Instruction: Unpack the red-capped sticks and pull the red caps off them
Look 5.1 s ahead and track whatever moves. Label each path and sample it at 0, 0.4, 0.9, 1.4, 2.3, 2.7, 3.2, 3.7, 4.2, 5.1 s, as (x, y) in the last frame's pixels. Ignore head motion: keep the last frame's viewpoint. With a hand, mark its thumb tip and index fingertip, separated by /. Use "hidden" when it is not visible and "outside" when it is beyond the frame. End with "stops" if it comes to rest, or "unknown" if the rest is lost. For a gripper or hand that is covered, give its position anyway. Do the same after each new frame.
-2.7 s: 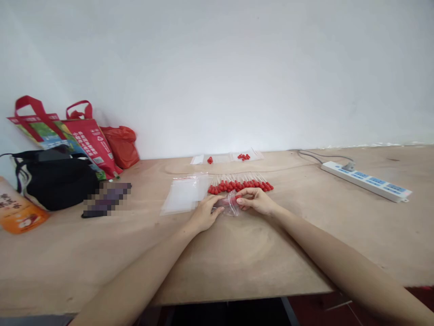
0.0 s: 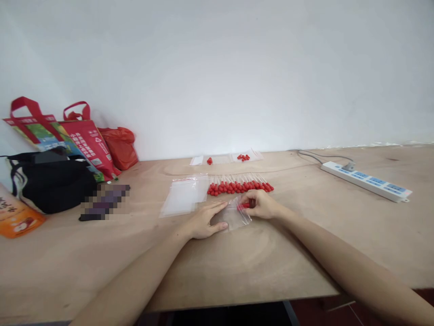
clear zip bag: (233, 216) (230, 216) (224, 220) (189, 191) (181, 194) (172, 197) (172, 197) (168, 199) (162, 204) (160, 212)
red-capped stick: (237, 207) (256, 189) (242, 178) hidden hidden hidden hidden hidden hidden hidden
thin clear stick: hidden hidden hidden hidden hidden hidden hidden hidden (249, 180) (227, 206)
left hand: (227, 226)/(229, 204) (222, 209)/(224, 204) (217, 213)/(216, 213) (181, 188)/(175, 179) (185, 191)/(184, 187) (217, 220)/(223, 209) (204, 202)/(206, 197) (185, 196)/(181, 194) (181, 194)/(177, 189) (229, 205)/(228, 207)
right hand: (243, 211)/(241, 207) (269, 184)/(270, 181) (241, 177)/(242, 177) (243, 188)/(244, 188) (245, 214)/(241, 211) (245, 222)/(237, 204) (245, 220)/(238, 206) (244, 183)/(246, 183) (244, 179)/(246, 183) (235, 208)/(235, 206)

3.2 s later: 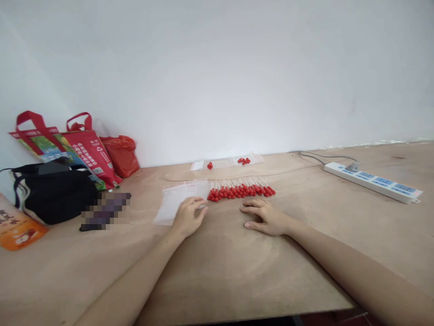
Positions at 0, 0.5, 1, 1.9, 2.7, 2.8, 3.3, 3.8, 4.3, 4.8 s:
clear zip bag: (171, 206) (169, 206) (162, 212) (159, 221) stops
thin clear stick: hidden hidden (250, 184) (228, 213) (218, 205) (217, 203) (221, 206) (227, 213) stops
red cap: hidden hidden hidden (238, 212) (252, 196) (250, 197) (252, 202) stops
left hand: (204, 208)/(207, 203) (185, 203)/(182, 200) (182, 200)/(178, 196) (230, 211)/(229, 213) (215, 207)/(219, 208) (214, 207)/(219, 205) (221, 209)/(224, 209) (222, 215)/(229, 209) (227, 219)/(230, 216) (221, 213)/(222, 209)
right hand: (247, 227)/(240, 211) (245, 188)/(248, 188) (245, 183)/(247, 187) (236, 214)/(237, 212) (253, 199)/(251, 200) (254, 198)/(251, 197) (249, 205)/(252, 206) (253, 198)/(253, 202) (246, 191)/(247, 190) (253, 198)/(250, 194)

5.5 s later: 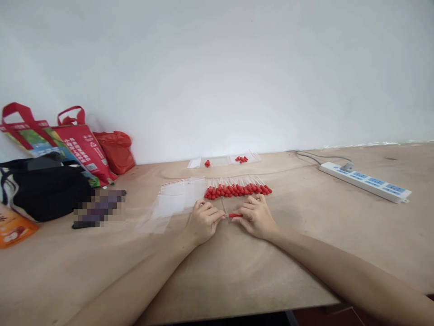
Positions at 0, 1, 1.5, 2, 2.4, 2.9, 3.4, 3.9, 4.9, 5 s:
thin clear stick: (224, 216) (213, 203) (226, 206) (234, 210) stops
red cap: (235, 216) (256, 195) (257, 202) stops
thin clear stick: hidden hidden hidden hidden hidden (226, 203) (225, 214) (225, 216) (213, 200) (214, 200)
red cap: hidden hidden hidden hidden (257, 181) (239, 204) (234, 212) (234, 216) (253, 196) (253, 192)
left hand: (224, 215)/(225, 217) (210, 208)/(217, 204) (226, 217)/(226, 205) (225, 215)/(227, 201) (222, 215)/(224, 203) (221, 210)/(223, 198) (224, 213)/(225, 215) (223, 215)/(225, 219) (206, 210)/(214, 203) (206, 210)/(215, 203)
right hand: (233, 218)/(235, 216) (257, 199)/(258, 198) (258, 196)/(256, 201) (258, 190)/(256, 184) (259, 183)/(255, 182) (245, 207)/(238, 202) (237, 212)/(235, 211) (239, 217)/(239, 218) (256, 199)/(252, 196) (255, 197)/(252, 192)

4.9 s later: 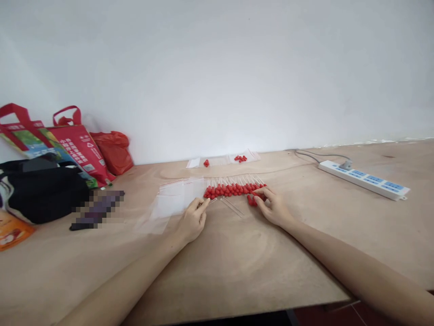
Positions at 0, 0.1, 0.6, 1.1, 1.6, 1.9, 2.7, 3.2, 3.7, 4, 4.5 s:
thin clear stick: (212, 200) (213, 200) (223, 212) (226, 209) (226, 209) (226, 209) (226, 209) (226, 209) (226, 209) (226, 209) hidden
thin clear stick: hidden hidden hidden hidden hidden hidden (228, 214) (210, 205) (212, 203) (223, 207) (230, 207)
red cap: hidden hidden hidden hidden hidden (245, 183) (238, 212) (251, 205) (260, 194) (258, 198) (257, 200)
left hand: (205, 210)/(213, 203) (205, 210)/(214, 203) (230, 217)/(227, 210) (220, 208)/(222, 205) (221, 208)/(224, 201) (218, 208)/(220, 202) (225, 214)/(224, 216) (206, 208)/(208, 212) (210, 209)/(215, 206) (221, 211)/(222, 207) (217, 209)/(222, 205)
right hand: (256, 198)/(252, 195) (255, 196)/(251, 192) (244, 201)/(249, 202) (247, 191)/(247, 192) (237, 185)/(239, 188) (246, 186)/(244, 186) (235, 214)/(236, 211) (248, 204)/(245, 204) (261, 197)/(262, 196) (259, 199)/(258, 201) (262, 190)/(261, 191)

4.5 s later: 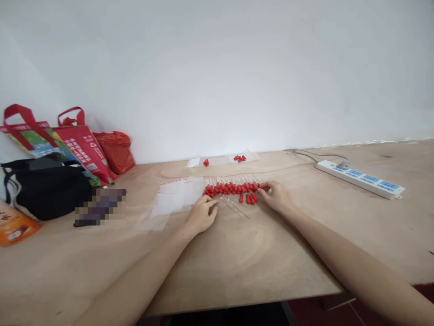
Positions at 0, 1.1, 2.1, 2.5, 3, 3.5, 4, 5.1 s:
thin clear stick: hidden (223, 204) (214, 209) (213, 205) (218, 210) stops
red cap: (262, 187) (233, 205) (247, 199) (255, 198) (256, 198) hidden hidden hidden
left hand: (215, 207)/(220, 204) (220, 208)/(222, 203) (209, 208)/(211, 213) (207, 210)/(214, 210) (216, 213)/(221, 203) (223, 208)/(222, 199) (222, 207)/(224, 197) (211, 191)/(210, 194)
right hand: (260, 189)/(259, 190) (238, 207)/(234, 204) (247, 201)/(246, 203) (260, 194)/(259, 192) (255, 196)/(260, 199) (244, 224)/(245, 213) (228, 217)/(233, 209) (240, 201)/(240, 191)

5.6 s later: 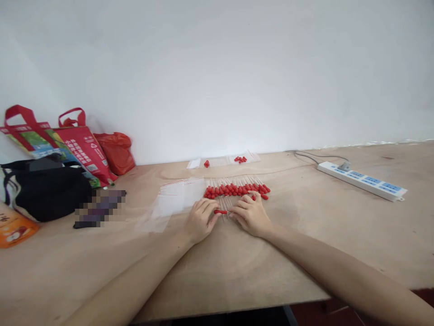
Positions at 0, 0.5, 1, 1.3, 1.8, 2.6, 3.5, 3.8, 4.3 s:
thin clear stick: (231, 213) (230, 217) (236, 200) (236, 205) (233, 210) (235, 209) hidden hidden hidden
red cap: (220, 212) (222, 218) (200, 204) (190, 197) (195, 200) hidden (193, 203) stops
red-capped stick: hidden hidden hidden hidden hidden (207, 186) (224, 215) stops
left hand: (220, 214)/(221, 210) (220, 217)/(220, 222) (197, 207)/(201, 202) (190, 200)/(191, 192) (195, 202)/(192, 198) (205, 188)/(203, 191) (221, 217)/(224, 209) (221, 217)/(222, 219) (219, 217)/(220, 223)
right hand: (231, 214)/(229, 213) (231, 217)/(231, 219) (244, 202)/(240, 202) (242, 201)/(240, 201) (230, 211)/(235, 209) (244, 196)/(243, 197) (231, 214)/(232, 215) (232, 216)/(233, 218) (232, 219)/(234, 220)

